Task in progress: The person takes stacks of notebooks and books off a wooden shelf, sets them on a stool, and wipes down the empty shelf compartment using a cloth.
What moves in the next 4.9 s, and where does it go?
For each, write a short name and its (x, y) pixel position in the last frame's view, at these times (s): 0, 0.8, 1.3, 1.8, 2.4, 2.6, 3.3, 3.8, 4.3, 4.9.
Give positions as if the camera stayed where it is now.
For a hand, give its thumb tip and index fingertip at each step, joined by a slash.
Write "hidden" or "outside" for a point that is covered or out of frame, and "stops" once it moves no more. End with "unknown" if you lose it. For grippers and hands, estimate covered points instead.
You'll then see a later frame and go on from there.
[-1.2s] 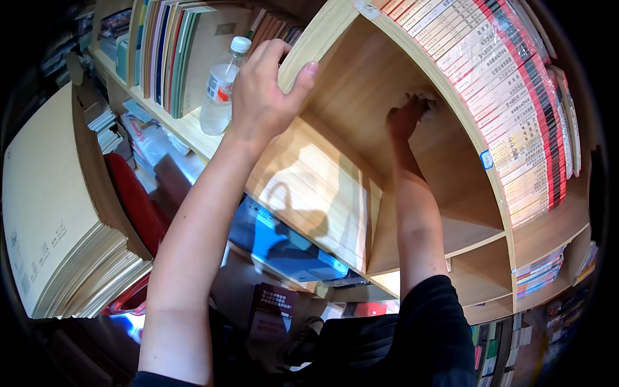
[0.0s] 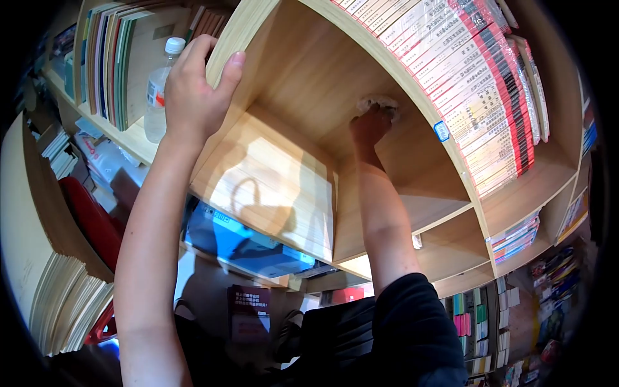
crumpled white cloth: (379, 106) (312, 68) (330, 96) (358, 135) (294, 87) (284, 86) (343, 147) (301, 125) (281, 114) (336, 152)
right hand: (359, 117)/(376, 107) (283, 83)/(305, 62) (304, 115)/(325, 97) (333, 135)/(356, 134) (265, 103)/(289, 87) (250, 102)/(269, 84) (317, 144)/(334, 146) (271, 121)/(284, 116) (259, 120)/(268, 108) (319, 147)/(324, 151)

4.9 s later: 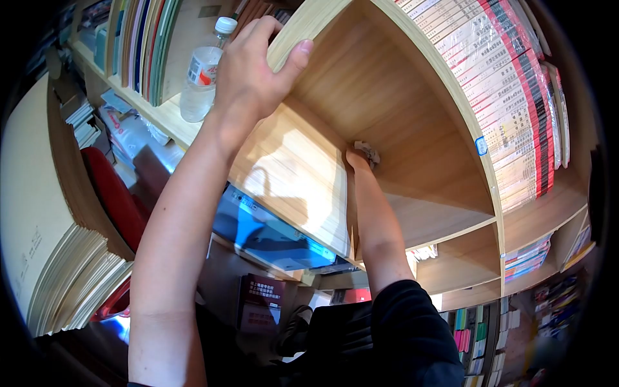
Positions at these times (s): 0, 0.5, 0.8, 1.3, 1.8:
crumpled white cloth: (366, 153) (352, 141) (298, 99) (265, 151) (348, 198)
left hand: (310, 46)/(285, 34) (311, 48)/(285, 35) (312, 47)/(286, 35) (307, 43)/(283, 38) (298, 78)/(256, 52)
right hand: (350, 145)/(354, 150) (334, 132)/(339, 136) (282, 101)/(290, 101) (253, 174)/(260, 169) (339, 211)/(340, 208)

